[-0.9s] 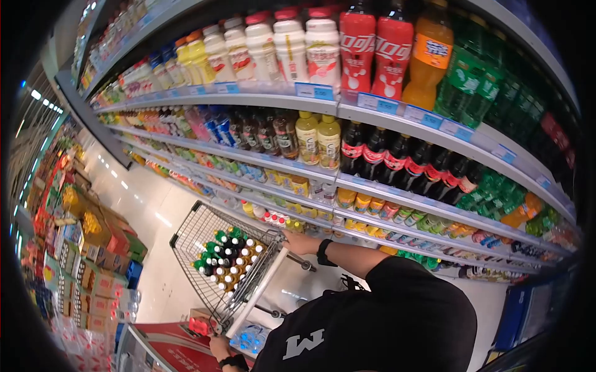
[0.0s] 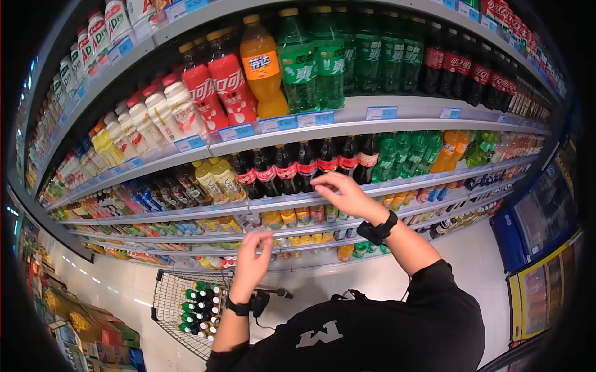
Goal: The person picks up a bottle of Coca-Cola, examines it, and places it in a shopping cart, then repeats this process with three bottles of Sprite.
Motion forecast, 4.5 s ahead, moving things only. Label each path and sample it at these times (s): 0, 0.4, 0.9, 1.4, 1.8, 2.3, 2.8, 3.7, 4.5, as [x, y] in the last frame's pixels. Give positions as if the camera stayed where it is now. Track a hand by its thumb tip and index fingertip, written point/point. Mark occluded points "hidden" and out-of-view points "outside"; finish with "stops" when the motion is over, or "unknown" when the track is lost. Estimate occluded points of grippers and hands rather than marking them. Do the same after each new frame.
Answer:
large green Sprite bottle with yellow cap: [329, 61] [329, 61] [332, 56] [333, 62] [360, 51] [325, 147] [321, 151] [319, 152] [323, 147]
left hand: [270, 241]/[271, 235] [331, 72]/[325, 52] [341, 50]/[323, 25] [346, 83]/[316, 58] [367, 99]/[337, 49] [340, 192]/[309, 158] [324, 187]/[300, 158] [310, 186]/[302, 165] [326, 190]/[313, 169]
right hand: [320, 189]/[315, 183] [353, 58]/[353, 43] [334, 49]/[341, 36] [341, 86]/[346, 56] [362, 79]/[378, 45] [346, 170]/[345, 138] [339, 175]/[330, 156] [339, 184]/[324, 165] [335, 184]/[338, 153]

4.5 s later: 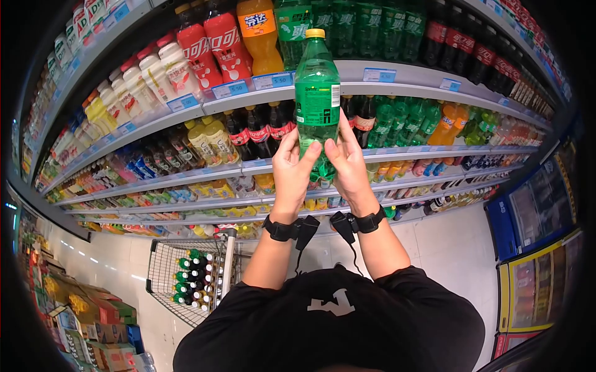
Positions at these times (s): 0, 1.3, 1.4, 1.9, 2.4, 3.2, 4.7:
large green Sprite bottle with yellow cap: [318, 104] [330, 113] [332, 113] [325, 114] [319, 117] [196, 243] [130, 241]
left hand: [319, 144]/[307, 124] [309, 146]/[312, 128] [320, 151]/[316, 126] [326, 145]/[315, 119] [319, 142]/[297, 125] [222, 262]/[183, 243] [137, 239]/[124, 236]
right hand: [329, 137]/[333, 108] [341, 142]/[343, 107] [336, 142]/[345, 106] [329, 142]/[346, 101] [336, 143]/[333, 110] [214, 262]/[191, 229] [122, 244]/[120, 238]

